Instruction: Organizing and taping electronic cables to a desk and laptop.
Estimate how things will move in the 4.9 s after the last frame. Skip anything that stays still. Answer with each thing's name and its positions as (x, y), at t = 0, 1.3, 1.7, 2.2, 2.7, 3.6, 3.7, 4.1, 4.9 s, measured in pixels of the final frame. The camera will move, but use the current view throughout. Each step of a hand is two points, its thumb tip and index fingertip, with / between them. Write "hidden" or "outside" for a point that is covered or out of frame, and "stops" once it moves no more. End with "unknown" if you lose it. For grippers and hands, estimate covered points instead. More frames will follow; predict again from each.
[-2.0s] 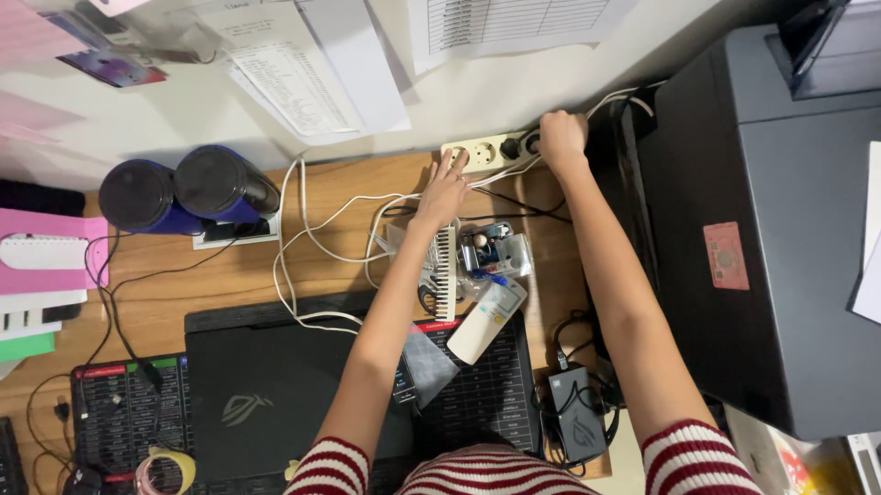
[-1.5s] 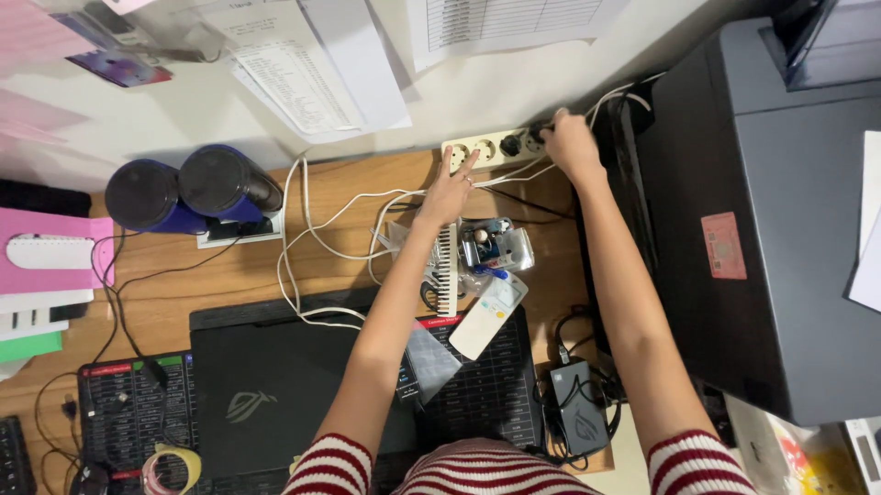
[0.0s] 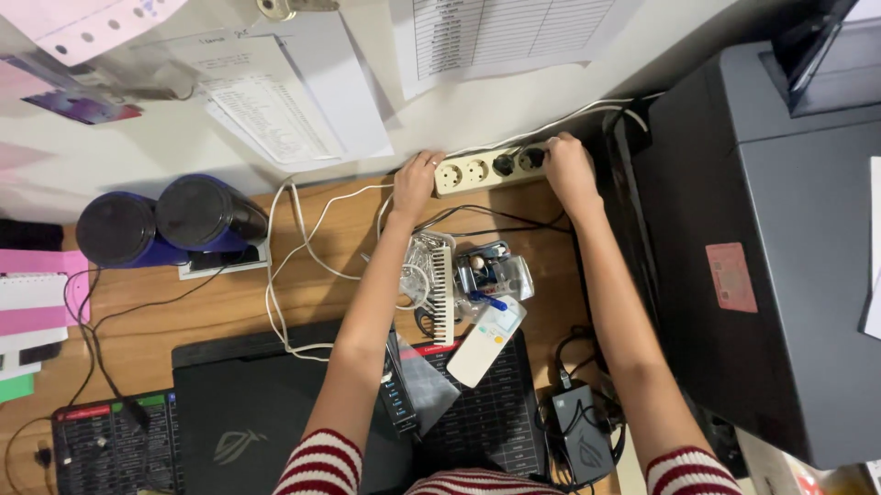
white cables: (337, 227) (327, 224) (329, 216) (332, 213) (344, 221) (351, 228) (347, 233) (320, 248) (350, 209)
left hand: (433, 166)/(441, 155) (452, 165)/(453, 153) (468, 162)/(458, 144) (466, 184)/(460, 142) (397, 211)/(374, 184) (358, 221)/(355, 218) (356, 230)/(347, 226) (294, 264)/(255, 249) (355, 246)/(320, 211)
right hand: (551, 149)/(548, 148) (523, 126)/(532, 131) (520, 126)/(529, 125) (516, 125)/(533, 127) (495, 154)/(513, 137) (389, 279)/(398, 268) (383, 272)/(390, 265) (360, 234)/(365, 229) (374, 173)/(373, 172)

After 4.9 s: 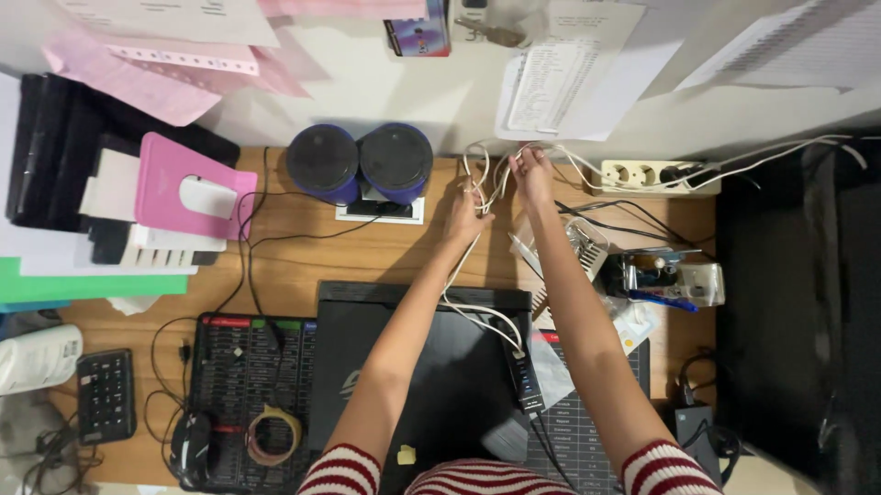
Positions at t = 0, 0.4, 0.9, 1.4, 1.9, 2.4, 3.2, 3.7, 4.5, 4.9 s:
white cables: (496, 179) (505, 182) (523, 175) (537, 170) (520, 157) (509, 165) (567, 160) (544, 169) (546, 156) (537, 161)
left hand: (491, 215)/(469, 174) (492, 202)/(479, 173) (499, 199)/(479, 161) (529, 181)/(526, 163) (503, 162)/(503, 157) (498, 170)/(500, 167) (566, 184)/(565, 143) (547, 177)/(555, 158) (527, 166)/(528, 159) (527, 171)/(527, 164)
right hand: (527, 150)/(526, 149) (530, 179)/(534, 165) (570, 157)/(563, 160) (553, 162)/(549, 176) (641, 173)/(635, 176) (656, 140)/(640, 140) (623, 156)/(649, 152) (556, 183)/(558, 170) (556, 223)/(561, 196) (547, 166)/(541, 156)

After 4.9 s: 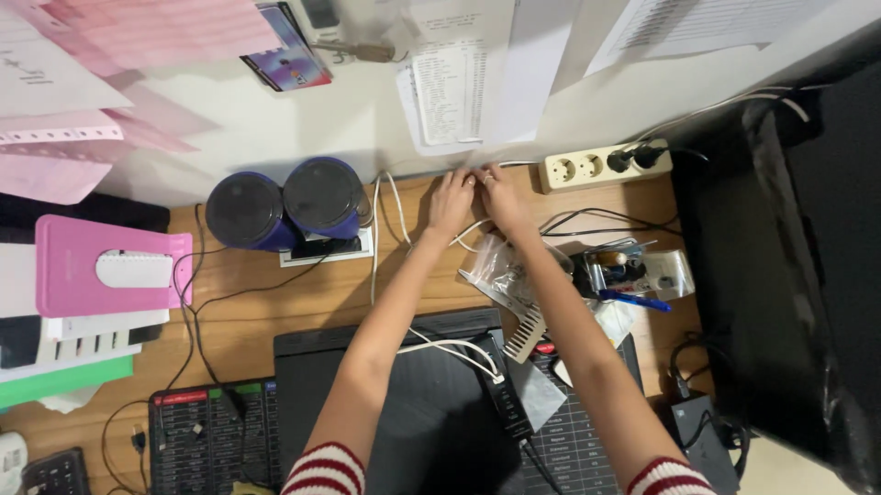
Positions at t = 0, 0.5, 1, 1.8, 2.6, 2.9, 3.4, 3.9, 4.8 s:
white cables: (476, 176) (480, 189) (475, 193) (493, 169) (462, 173) (454, 174) (490, 162) (459, 168) (445, 161)
left hand: (470, 187)/(470, 179) (463, 189)/(462, 183) (464, 218)/(458, 207) (474, 182)/(482, 163) (491, 170)/(492, 162) (489, 176)/(491, 162) (477, 182)/(480, 170) (495, 161)/(494, 161) (417, 247)/(404, 244)
right hand: (485, 180)/(478, 171) (503, 176)/(497, 167) (492, 169)/(491, 164) (515, 192)/(510, 186) (498, 184)/(508, 154) (499, 176)/(502, 148) (496, 186)/(499, 157) (498, 182)/(500, 157) (496, 201)/(498, 203)

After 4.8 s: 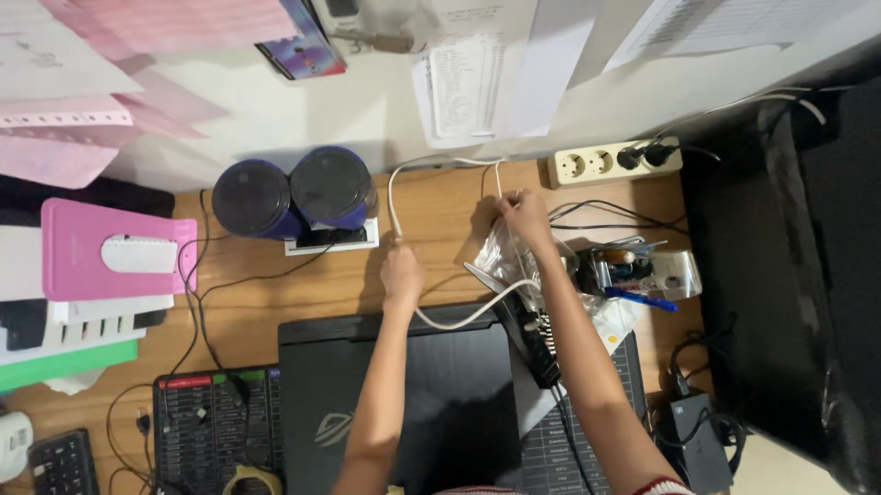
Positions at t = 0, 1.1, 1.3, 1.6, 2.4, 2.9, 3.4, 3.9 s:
white cables: (447, 162) (474, 167) (460, 168) (450, 177) (460, 173) (484, 163) (495, 158) (507, 175)
left hand: (418, 248)/(404, 246) (440, 178)/(447, 166) (435, 194)/(440, 183) (422, 204)/(429, 193) (438, 177)/(448, 168) (465, 184)/(470, 172) (481, 183)/(487, 178) (505, 162)/(508, 166)
right hand: (498, 203)/(500, 206) (528, 168)/(523, 162) (502, 170)/(506, 155) (515, 169)/(513, 166) (470, 192)/(465, 173) (507, 172)/(519, 160) (523, 163)/(526, 153) (505, 196)/(506, 187)

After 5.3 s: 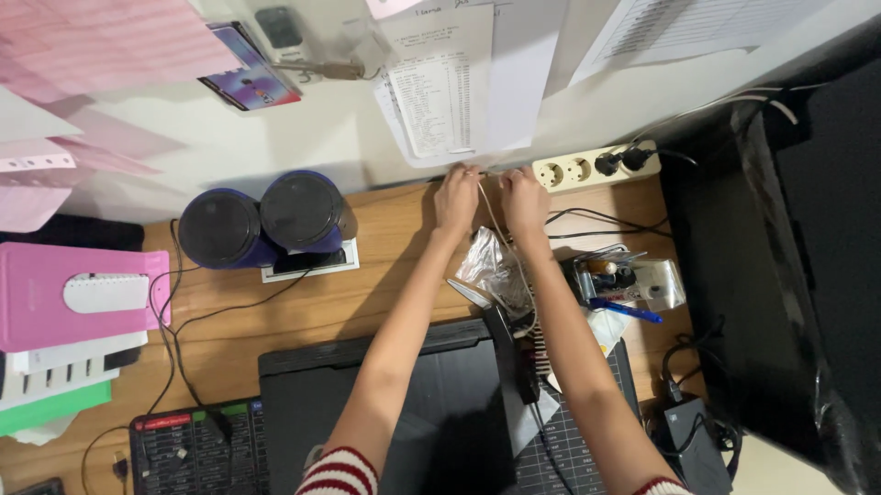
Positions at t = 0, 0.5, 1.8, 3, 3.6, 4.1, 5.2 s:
white cables: (487, 203) (480, 186) (472, 230) (476, 242) (509, 171) (511, 164) (507, 181)
black USB hub: (524, 371) (524, 371) (525, 361) (527, 334) (543, 238) (532, 215) (503, 223)
left hand: (474, 176)/(478, 167) (495, 205)/(497, 204) (469, 201)/(477, 203) (478, 195)/(467, 166) (507, 168)/(494, 152) (521, 171)/(518, 152) (512, 254)/(482, 221)
right hand: (509, 174)/(508, 175) (490, 169)/(503, 170) (540, 303)/(548, 300) (510, 333)/(526, 297) (523, 244)/(540, 226) (517, 233)/(540, 217) (580, 221)/(574, 211)

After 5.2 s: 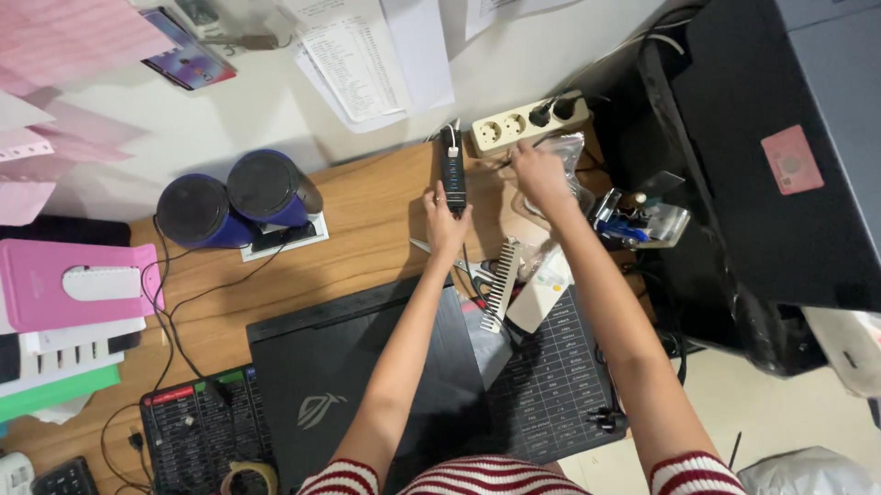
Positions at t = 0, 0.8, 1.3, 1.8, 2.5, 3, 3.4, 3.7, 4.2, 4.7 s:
black USB hub: (453, 176) (488, 190) stops
white wide-tooth comb: (501, 285) (501, 285) (501, 285) (501, 285) (501, 285) (501, 285) (517, 272) (528, 262) (525, 275) (510, 252)
clear tub of paper clips: (557, 201) (557, 201) (557, 201) (557, 201) (558, 199) (524, 191) (534, 183) stops
black pen holder with stationery: (636, 221) (636, 221) (636, 221) (636, 221) (632, 227) (609, 202) (602, 155) stops
thin black cable: (512, 159) (634, 144) (806, 231) (714, 306) hidden hidden hidden hidden hidden hidden
small clear plastic bag: (555, 269) (555, 269) (555, 269) (555, 269) (555, 269) (555, 269) (555, 269) (570, 266) (586, 236) (588, 198)
left hand: (469, 207)/(437, 180) (621, 153)/(598, 102) (729, 217)/(736, 199) (666, 300)/(678, 282) (550, 211)/(523, 192) (527, 209)/(495, 203) (537, 207)/(500, 194) (542, 266)/(539, 248) (533, 294)/(516, 273) (512, 248)/(509, 239)
right hand: (525, 166)/(519, 157) (628, 152)/(627, 137) (752, 232)/(759, 206) (685, 308)/(703, 281) (617, 258)/(652, 220) (587, 222)/(646, 200) (589, 196)/(637, 166) (579, 280)/(597, 256) (608, 233)/(612, 232) (612, 197)/(623, 195)

